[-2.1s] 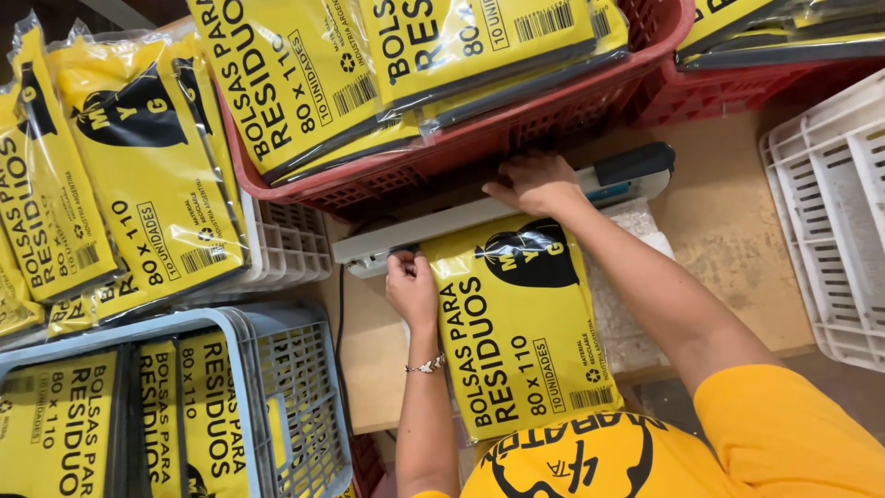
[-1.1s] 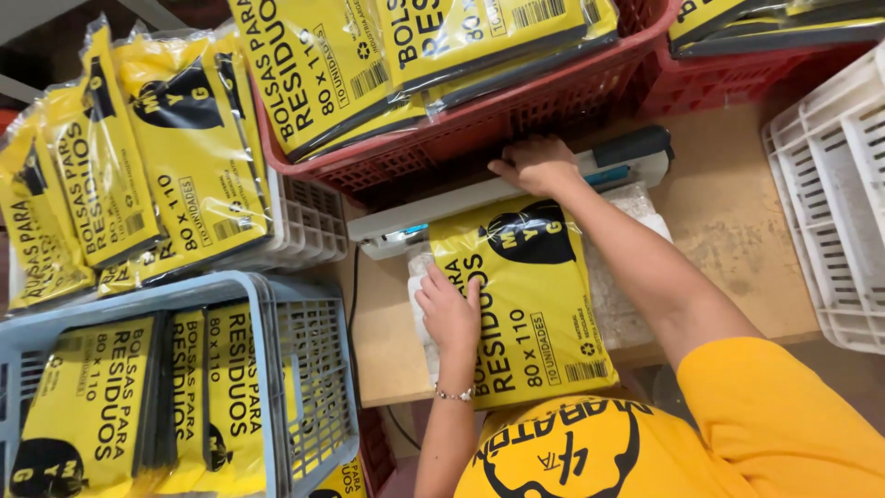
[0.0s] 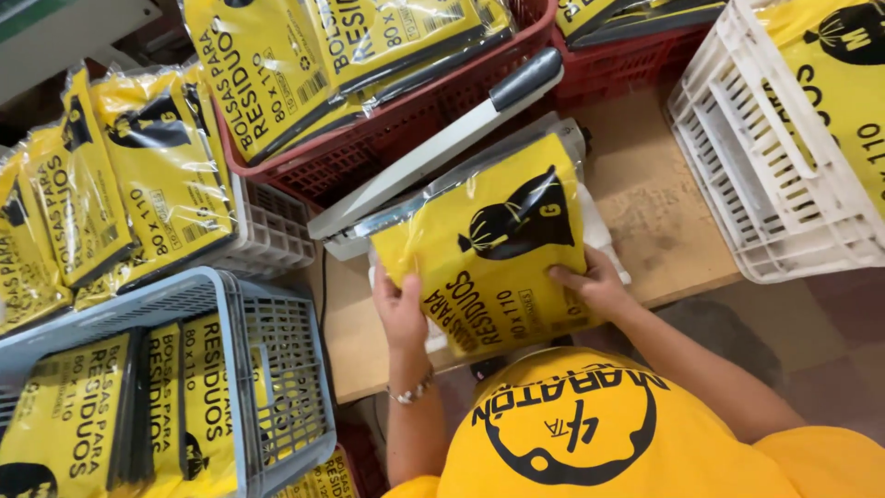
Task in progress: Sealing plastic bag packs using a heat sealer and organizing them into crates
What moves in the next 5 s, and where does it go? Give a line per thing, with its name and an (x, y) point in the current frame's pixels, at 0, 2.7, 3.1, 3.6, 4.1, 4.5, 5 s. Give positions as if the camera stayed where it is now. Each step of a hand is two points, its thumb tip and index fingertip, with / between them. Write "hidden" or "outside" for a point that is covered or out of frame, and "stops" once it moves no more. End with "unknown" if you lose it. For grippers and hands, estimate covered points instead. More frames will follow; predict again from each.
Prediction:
yellow pack of garbage bags: (69, 422) outside (212, 336) (385, 233) (476, 276) (478, 276) (486, 268)
left hand: (419, 266)/(406, 244) outside (116, 333)/(104, 339) (322, 272)/(313, 232) (405, 246)/(413, 247) (398, 229)/(399, 234) (397, 225)/(395, 232)
right hand: (547, 271)/(552, 259) (467, 220)/(451, 202) (314, 267)/(308, 252) (452, 257)/(448, 207) (516, 183)/(517, 204) (527, 180)/(528, 178) (517, 165)/(519, 163)

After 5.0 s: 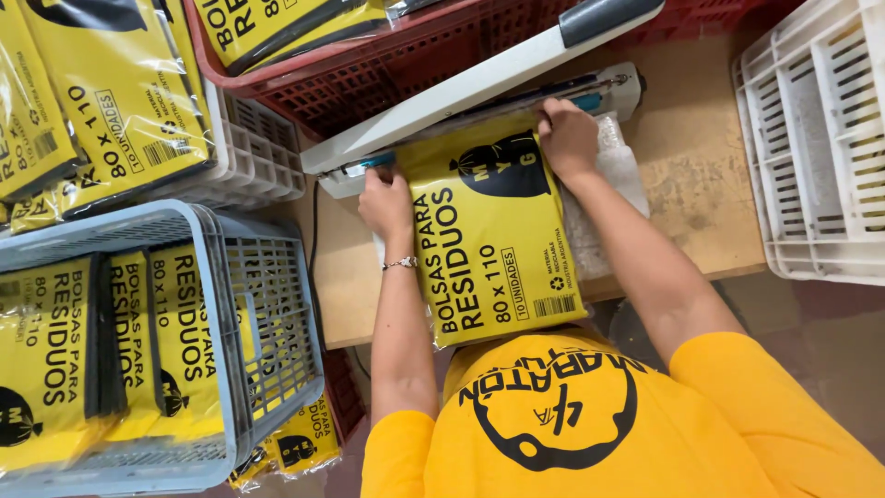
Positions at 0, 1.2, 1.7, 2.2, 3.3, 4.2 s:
heat sealer lever arm with dark grip: (481, 83) (481, 83) (474, 107) (473, 123) (487, 136) (469, 104)
left hand: (395, 171)/(392, 179) (549, 202)/(530, 150) (547, 201)/(526, 151) (444, 202)/(407, 185) (430, 197)/(412, 212) (441, 202)/(413, 209)
right hand: (541, 118)/(543, 116) (521, 101)/(520, 97) (477, 72)/(498, 68) (462, 90)/(502, 90) (470, 95)/(506, 98) (469, 71)/(485, 77)

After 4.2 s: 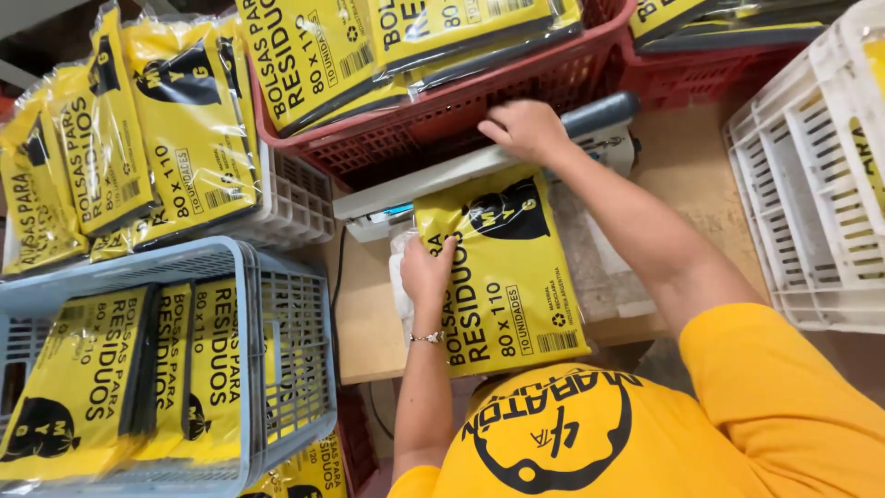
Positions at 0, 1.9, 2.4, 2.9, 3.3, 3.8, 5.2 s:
heat sealer lever arm with dark grip: (487, 159) (504, 127) stops
yellow pack of garbage bags: (76, 380) (75, 382) (86, 370) outside (241, 350) (413, 228) (500, 267)
left hand: (453, 240)/(429, 246) (163, 370)/(158, 373) (117, 370)/(122, 373) outside (111, 312)/(135, 324) (329, 260)/(325, 219) (416, 212)/(418, 218)

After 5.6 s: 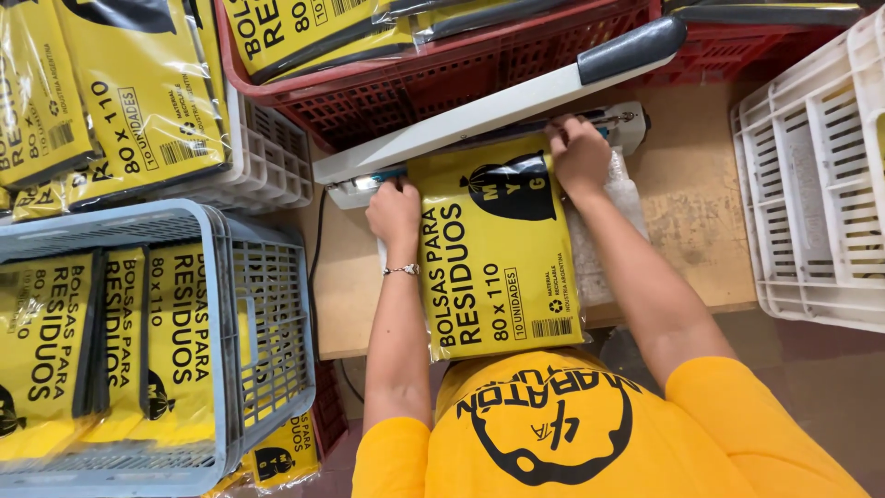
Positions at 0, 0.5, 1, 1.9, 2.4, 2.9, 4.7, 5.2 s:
heat sealer lever arm with dark grip: (498, 107) (495, 108) (481, 143) (477, 146) (479, 144) (489, 129) (477, 114) (477, 114)
yellow pack of garbage bags: (495, 246) (498, 248) (497, 260) (492, 258) (493, 256) (494, 250) hidden outside
left hand: (402, 184)/(402, 187) (398, 181)/(402, 194) (410, 189)/(408, 196) (444, 219)/(413, 217) stops
right hand: (550, 131)/(556, 129) (467, 75)/(499, 78) (474, 123)/(507, 123) (472, 122)/(501, 118) (473, 122)/(501, 118) (494, 79)/(497, 87) unknown

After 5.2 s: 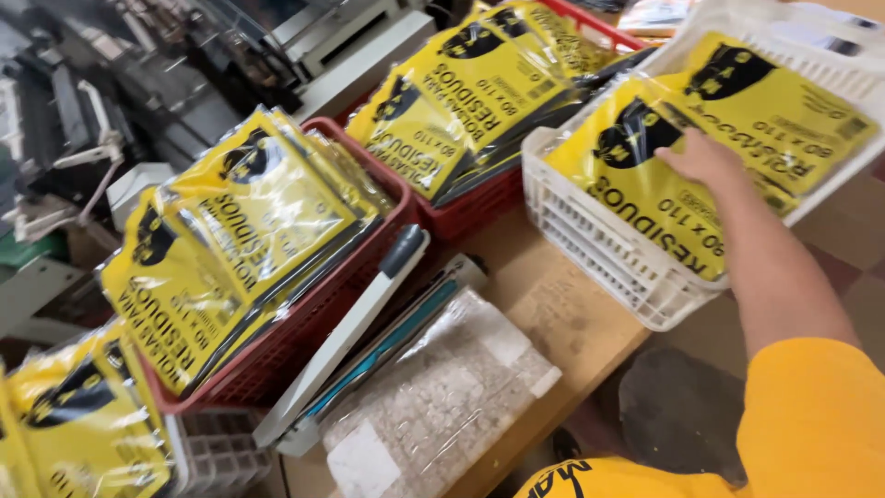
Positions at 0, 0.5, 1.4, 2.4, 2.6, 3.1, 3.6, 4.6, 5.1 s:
heat sealer lever arm with dark grip: (343, 336) (343, 336) (343, 336) (343, 336) (343, 336) (343, 336) (343, 336) (381, 345) (386, 344)
yellow pack of garbage bags: outside outside outside (369, 439) (382, 413) (466, 428) (464, 415) (476, 413) (478, 431)

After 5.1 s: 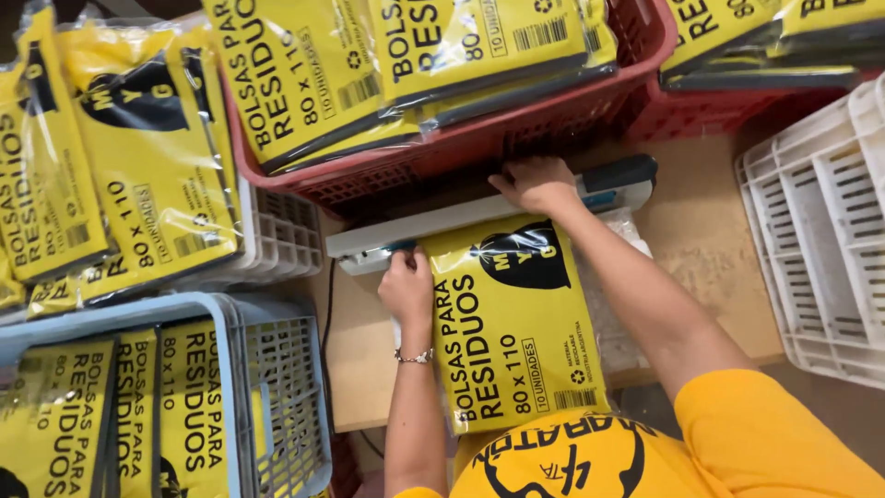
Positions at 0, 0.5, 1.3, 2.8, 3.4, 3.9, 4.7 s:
heat sealer lever arm with dark grip: (492, 208) (493, 212) (493, 211) (482, 188) stops
yellow pack of garbage bags: (512, 321) (508, 325) (513, 323) (561, 319) outside hidden hidden
left hand: (420, 252)/(415, 263) (419, 253)/(413, 264) (418, 254)/(412, 262) (449, 307)/(457, 310) unknown
right hand: (489, 179)/(514, 181) (491, 179)/(514, 182) (490, 177)/(512, 179) (618, 344)/(621, 316) outside unknown

